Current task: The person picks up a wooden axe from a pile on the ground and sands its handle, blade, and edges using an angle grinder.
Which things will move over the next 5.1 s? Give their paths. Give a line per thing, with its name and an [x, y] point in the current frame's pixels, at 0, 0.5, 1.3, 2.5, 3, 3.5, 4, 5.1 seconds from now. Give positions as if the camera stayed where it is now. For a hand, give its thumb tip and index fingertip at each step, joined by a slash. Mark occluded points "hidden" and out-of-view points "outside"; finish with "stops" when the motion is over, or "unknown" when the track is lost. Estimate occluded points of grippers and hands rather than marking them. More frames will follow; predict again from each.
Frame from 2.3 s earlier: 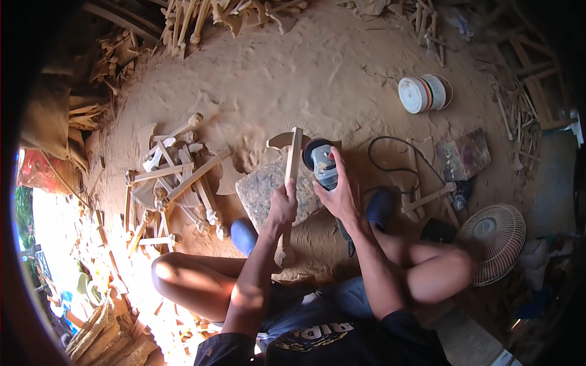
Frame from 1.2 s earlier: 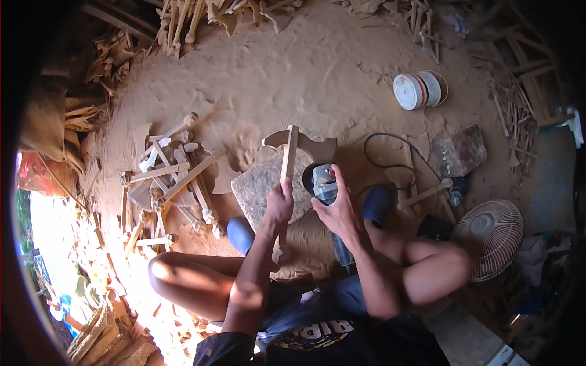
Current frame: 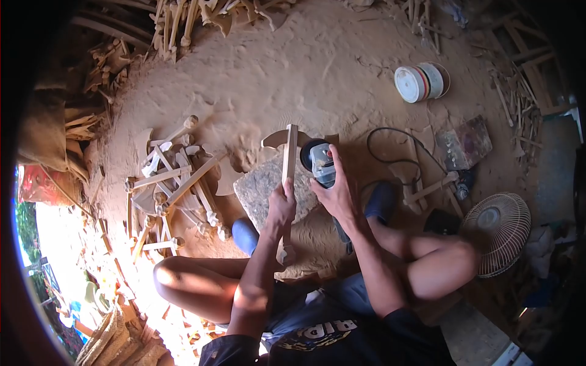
wooden axe: [288, 167] [288, 167] [289, 166] [287, 157] [303, 163] [303, 162] [304, 161] [303, 158]
angle grinder: [324, 169] [334, 187] [325, 167] [383, 192] [362, 210] [352, 212] [363, 210] [369, 203]
left hand: [289, 179]/[291, 191] [288, 179]/[292, 191] [288, 179]/[292, 192] [289, 174]/[281, 177] [300, 182]/[296, 179] [299, 183]/[296, 178] [298, 180]/[296, 179] [293, 176]/[292, 174]
right hand: [314, 183]/[335, 147] [324, 195]/[345, 161] [314, 180]/[335, 143] [370, 200]/[396, 172] [352, 222]/[371, 190] [344, 225]/[361, 194] [352, 223]/[371, 194] [362, 215]/[379, 187]

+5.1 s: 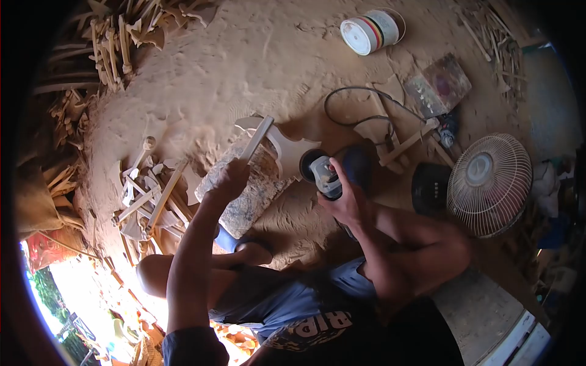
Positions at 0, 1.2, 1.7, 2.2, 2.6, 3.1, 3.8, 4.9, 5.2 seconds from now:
wooden axe: [252, 146] [253, 143] [252, 142] [250, 133] [268, 144] [270, 148] stops
angle grinder: [326, 178] [319, 180] [342, 154] [364, 143] [357, 143] [319, 179] [308, 185] [314, 175] [310, 173]
left hand: [246, 168]/[246, 166] [248, 166]/[243, 165] [249, 164]/[242, 162] [236, 142]/[235, 132] [260, 167]/[247, 150] [266, 170]/[250, 160] stops
right hand: [321, 193]/[333, 158] [320, 197]/[327, 159] [334, 167]/[348, 132] [349, 154]/[376, 122] [341, 156]/[369, 118] [313, 196]/[322, 154] [305, 202]/[309, 162] [309, 189]/[318, 149] [305, 187]/[315, 146]

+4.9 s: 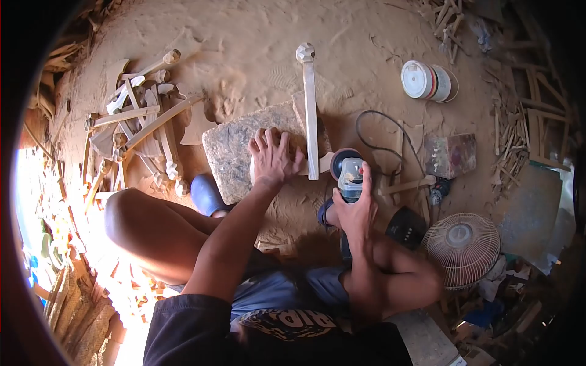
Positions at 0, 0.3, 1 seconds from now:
angle grinder: [351, 181] [350, 178] [360, 169]
left hand: [298, 153]/[284, 137] [298, 152]/[285, 137] [287, 146]/[252, 137]
right hand: [338, 191]/[367, 162] [338, 189]/[367, 158] [346, 177]/[379, 146]

